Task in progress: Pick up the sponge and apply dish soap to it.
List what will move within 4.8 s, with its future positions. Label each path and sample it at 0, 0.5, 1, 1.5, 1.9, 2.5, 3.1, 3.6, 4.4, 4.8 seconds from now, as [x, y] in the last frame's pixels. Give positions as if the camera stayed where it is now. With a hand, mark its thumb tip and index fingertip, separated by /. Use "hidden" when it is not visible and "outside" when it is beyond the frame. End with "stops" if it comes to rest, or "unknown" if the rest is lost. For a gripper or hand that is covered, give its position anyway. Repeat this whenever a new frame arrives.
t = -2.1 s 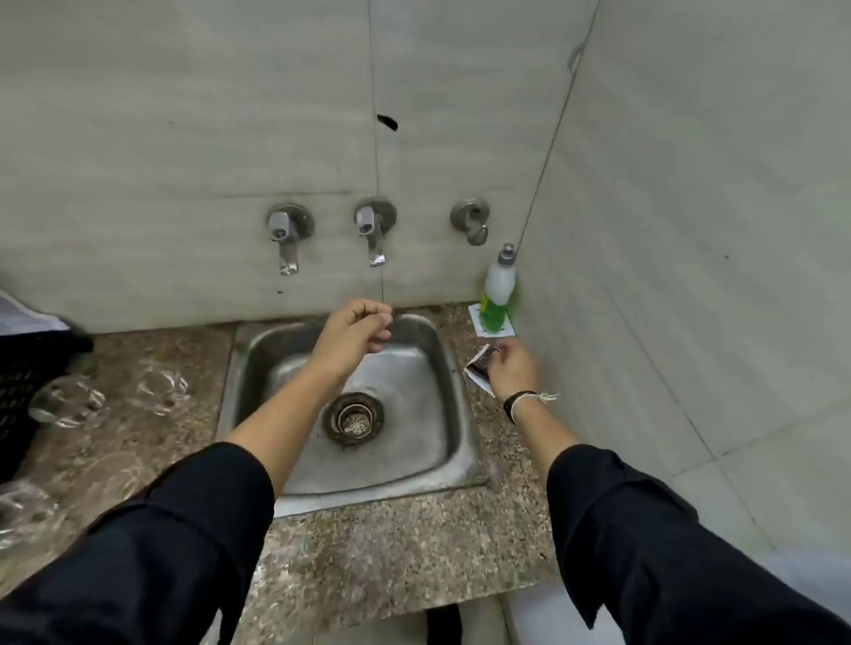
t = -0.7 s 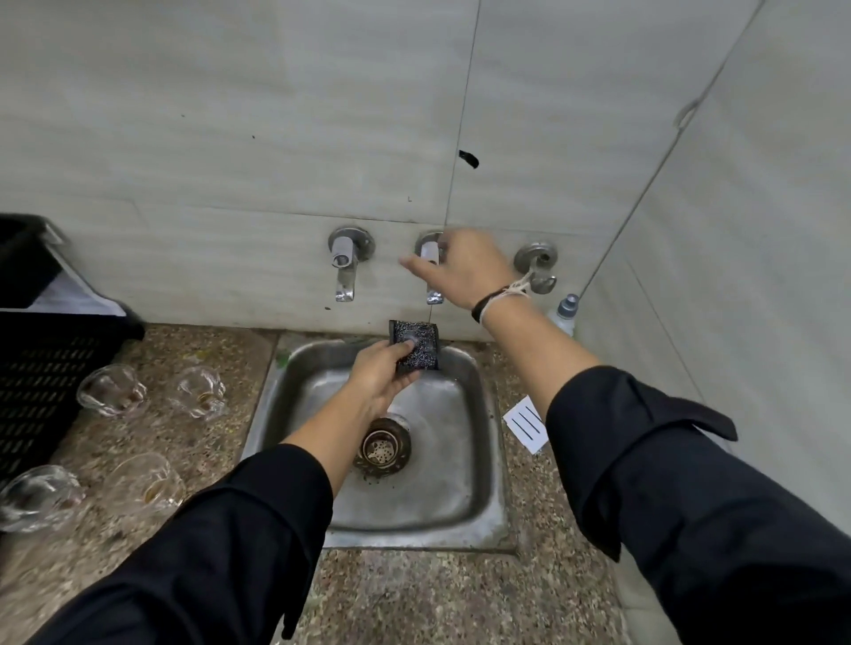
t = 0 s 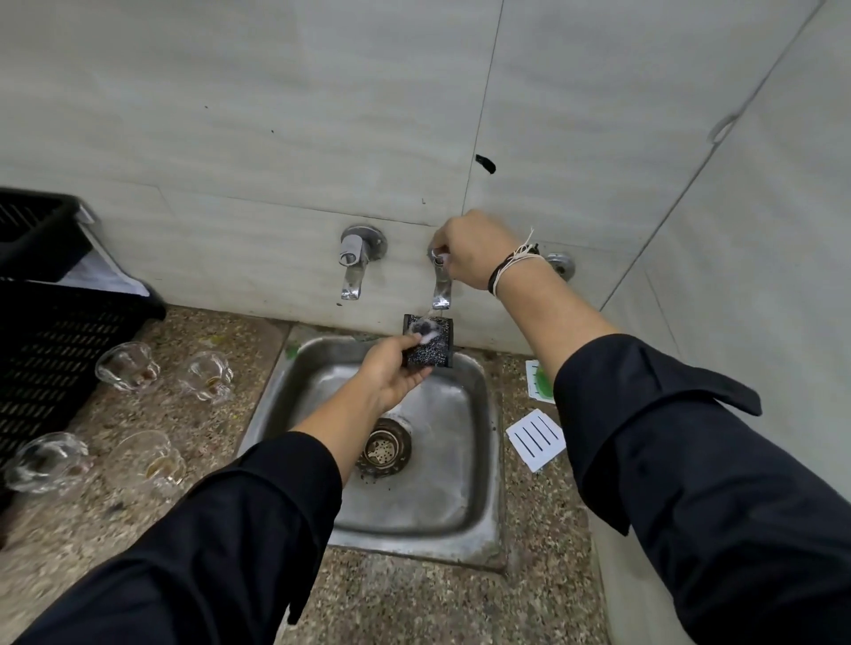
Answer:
black speckled sponge: [428, 340] [414, 345] [420, 358] [428, 345] [403, 335] [398, 327] [409, 329] [429, 354] [405, 350] [410, 357]
green dish soap bottle: [544, 382] [544, 382] [544, 382] [544, 382] [544, 382] [544, 382] [544, 382] [544, 382] [544, 382] [575, 353]
left hand: [422, 343]/[425, 341] [403, 347]/[408, 346] [406, 359]/[414, 357] [415, 348]/[422, 344] [393, 337]/[401, 335] [389, 333]/[397, 331] [399, 339]/[403, 324] [416, 351]/[423, 346] [393, 353]/[400, 346] [399, 361]/[403, 354]
right hand: [453, 262]/[439, 261] [453, 261]/[442, 261] [452, 258]/[439, 257] [453, 258]/[438, 251] [448, 258]/[438, 256] [455, 261]/[445, 263] [455, 258]/[442, 260] [451, 263]/[436, 257] [428, 276]/[433, 287] [545, 368]/[577, 368]

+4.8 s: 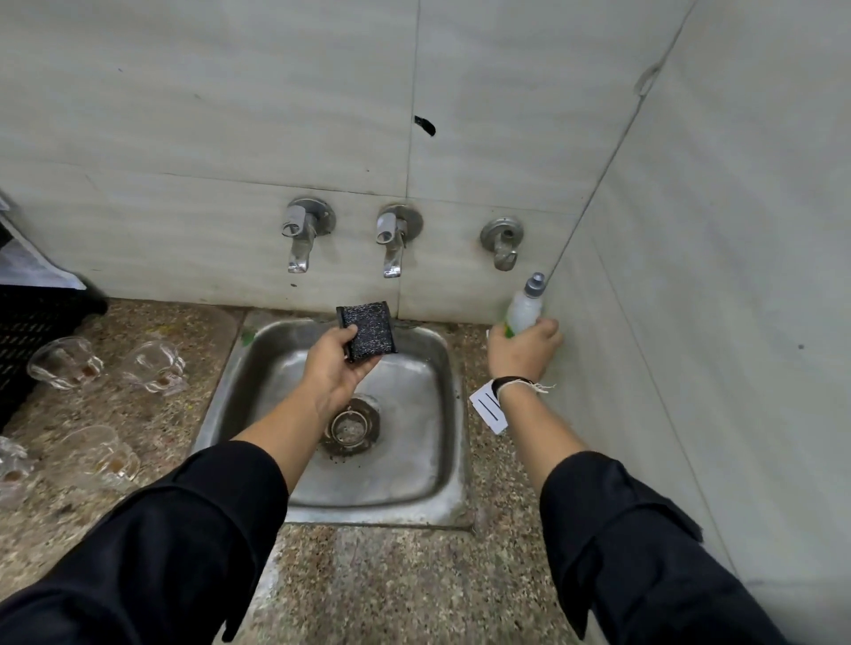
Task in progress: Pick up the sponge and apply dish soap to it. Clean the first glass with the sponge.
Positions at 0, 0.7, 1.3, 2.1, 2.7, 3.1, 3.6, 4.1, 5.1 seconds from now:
black speckled sponge: [367, 330] [376, 360] [375, 376] [373, 380] [375, 377] [378, 384] [349, 392] [212, 437] [238, 434]
green dish soap bottle: [524, 311] [516, 329] [471, 348] [475, 328] [517, 326] [521, 318] [522, 325] stops
clear glass cup with handle: [98, 457] [98, 457] [98, 457] [98, 457] [98, 457] [98, 457] [98, 457] [98, 457] [144, 413]
left hand: [356, 335]/[360, 328] [365, 363]/[369, 359] [358, 379]/[360, 374] [355, 382]/[361, 377] [359, 379]/[366, 372] [360, 384]/[370, 379] [334, 390]/[342, 385] [144, 497]/[153, 491] [137, 456]/[148, 467]
right hand: [501, 331]/[531, 330] [497, 336]/[518, 327] [474, 371]/[462, 324] [479, 356]/[462, 306] [504, 332]/[526, 324] [500, 328]/[536, 326] [367, 406]/[362, 400] [232, 457]/[228, 445] [244, 467]/[248, 448]

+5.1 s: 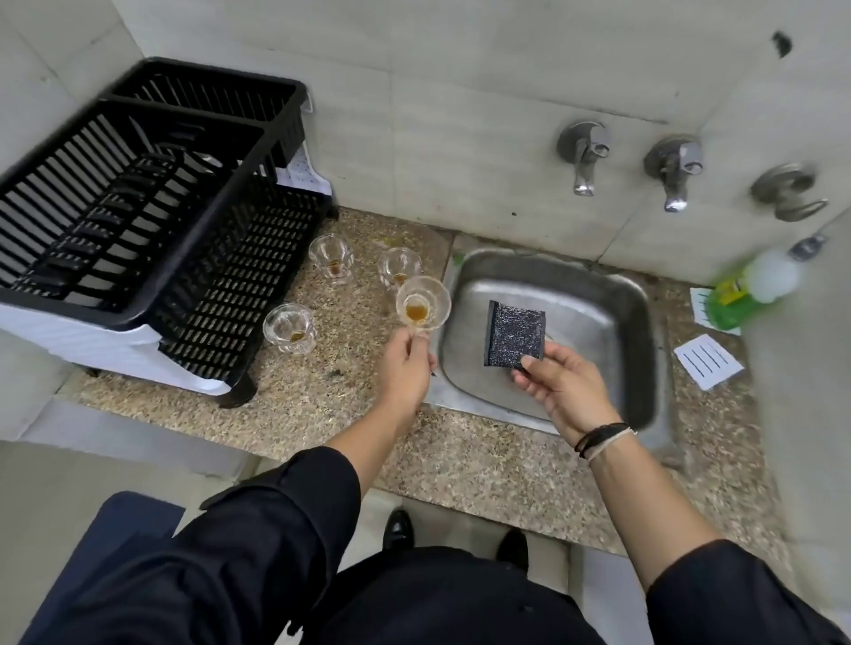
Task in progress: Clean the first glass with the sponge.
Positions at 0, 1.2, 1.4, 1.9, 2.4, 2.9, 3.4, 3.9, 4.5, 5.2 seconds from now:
black speckled sponge: [515, 335] [683, 337] [629, 334] [595, 324] [599, 341] [603, 340] [605, 339] [621, 330] [592, 340] [606, 318]
clear glass cup with handle: [422, 305] [586, 323] [606, 329] [591, 317] [584, 330] [579, 331] [572, 330] [573, 327] [584, 347] [591, 346]
left hand: [420, 338]/[429, 349] [571, 331]/[568, 344] [588, 344]/[587, 361] [580, 341]/[580, 356] [582, 354]/[567, 369] [581, 352]/[567, 370] [565, 358]/[555, 371] [563, 346]/[571, 368] [582, 359]/[565, 371] [578, 361]/[557, 366]
right hand: [522, 364]/[520, 349] [696, 345]/[699, 325] [655, 350]/[628, 322] [612, 349]/[584, 321] [612, 363]/[580, 341] [599, 339]/[577, 334] [590, 331]/[579, 325] [635, 322]/[628, 318] [600, 339]/[580, 322] [624, 334]/[596, 300]

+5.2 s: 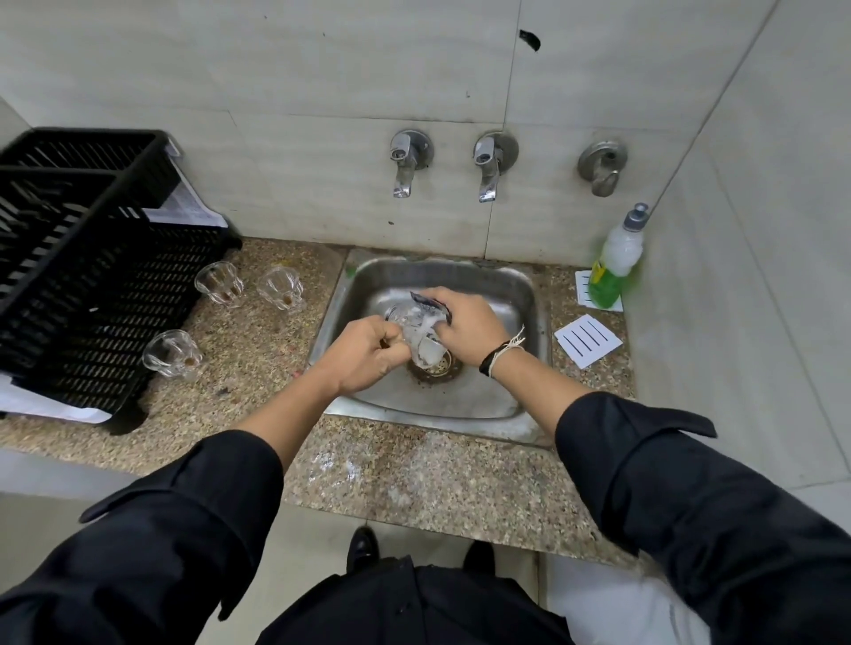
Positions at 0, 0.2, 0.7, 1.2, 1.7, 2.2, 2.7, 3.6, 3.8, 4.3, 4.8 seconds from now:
black speckled sponge: [431, 307] [413, 320] [441, 317] [423, 317] [446, 320] [449, 317] [433, 306] [449, 304] [446, 301] [433, 296] [432, 284]
clear glass cup with handle: [419, 335] [420, 341] [422, 336] [423, 339] [428, 334] [420, 314] [416, 318] [423, 314] [422, 319] [398, 310] [416, 303]
left hand: [404, 351]/[379, 358] [409, 350]/[386, 359] [425, 355]/[392, 360] [432, 355]/[393, 356] [429, 360]/[396, 362] [416, 330]/[410, 291] [412, 335]/[416, 293] [412, 332]/[414, 288] [410, 337]/[414, 294] [385, 323]/[385, 289] [412, 313]/[411, 276]
right hand: [448, 320]/[422, 292] [424, 327]/[401, 308] [444, 331]/[431, 304] [438, 332]/[419, 304] [441, 338]/[434, 320] [431, 324]/[429, 305] [440, 334]/[427, 286] [439, 330]/[435, 290] [439, 326]/[427, 295] [424, 323]/[422, 286] [437, 305]/[427, 269]

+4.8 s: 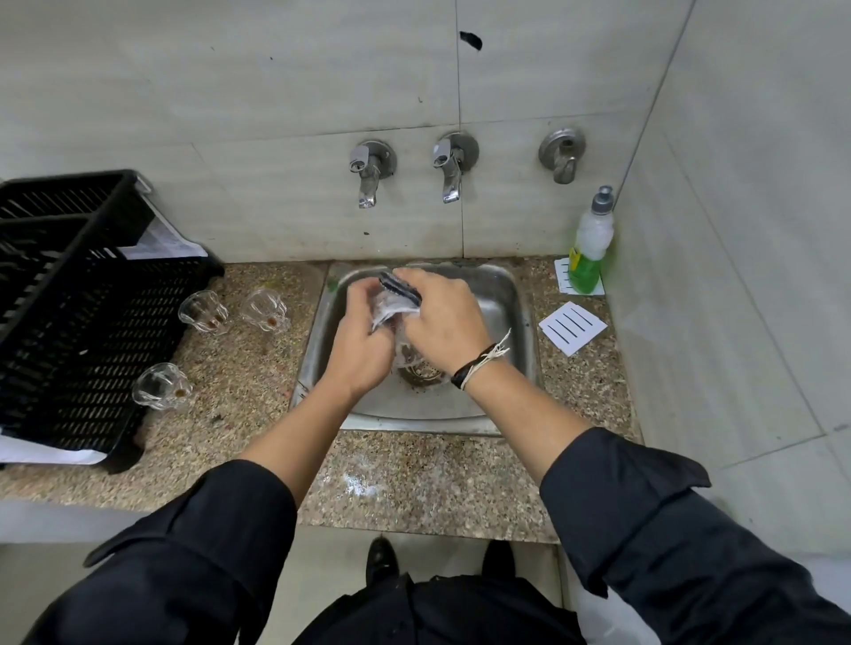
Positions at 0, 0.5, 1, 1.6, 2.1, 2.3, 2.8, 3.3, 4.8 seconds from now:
black speckled sponge: [400, 290] [411, 294] [434, 296] [412, 289] [393, 283] [399, 272] [375, 295] [361, 314] [364, 280]
clear glass cup with handle: [390, 310] [403, 314] [400, 312] [383, 298] [371, 301] [382, 306] [372, 327] [365, 308] [367, 327]
left hand: [387, 320]/[382, 284] [402, 327]/[401, 300] [391, 277]/[415, 292] [355, 276]/[407, 286] [357, 275]/[390, 282] [358, 274]/[396, 284] [362, 308]/[378, 300] [356, 300]/[357, 303] [348, 301]/[355, 307]
right hand: [408, 310]/[395, 275] [415, 317]/[401, 290] [407, 295]/[418, 284] [412, 270]/[424, 257] [389, 285]/[396, 261] [398, 286]/[393, 261] [393, 305]/[379, 272] [363, 308]/[360, 297] [377, 312]/[373, 302]

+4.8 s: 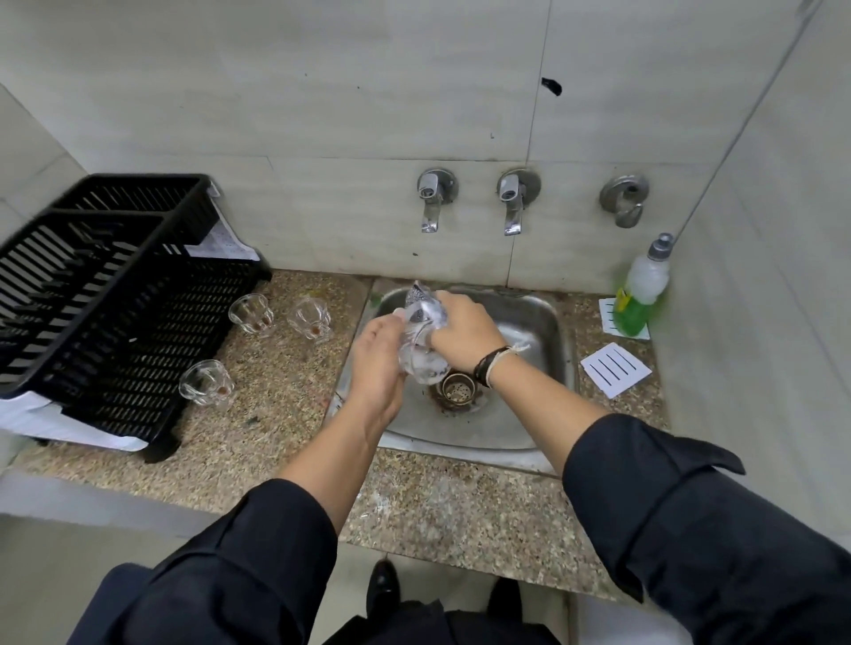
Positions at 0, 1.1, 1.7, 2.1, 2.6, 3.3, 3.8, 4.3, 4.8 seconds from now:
black speckled sponge: [424, 303] [450, 313] [452, 319] [453, 310] [469, 338] [483, 315] [483, 302] [427, 337] hidden
clear glass cup with handle: [422, 348] [418, 339] [414, 344] [416, 333] [426, 329] [435, 335] [443, 348] [424, 338] [421, 341]
left hand: [407, 321]/[411, 327] [415, 334]/[417, 327] [414, 334]/[418, 328] [419, 323]/[420, 321] [436, 327]/[432, 318] [426, 332]/[422, 332] [446, 302]/[473, 325] [424, 321]/[432, 327] [420, 332]/[428, 338]
right hand: [434, 336]/[430, 325] [451, 297]/[459, 329] [458, 310]/[481, 333] [444, 313]/[435, 294] [466, 321]/[461, 324] [466, 309]/[464, 319] [460, 285]/[474, 314] [430, 349]/[427, 356] [416, 367]/[408, 361]

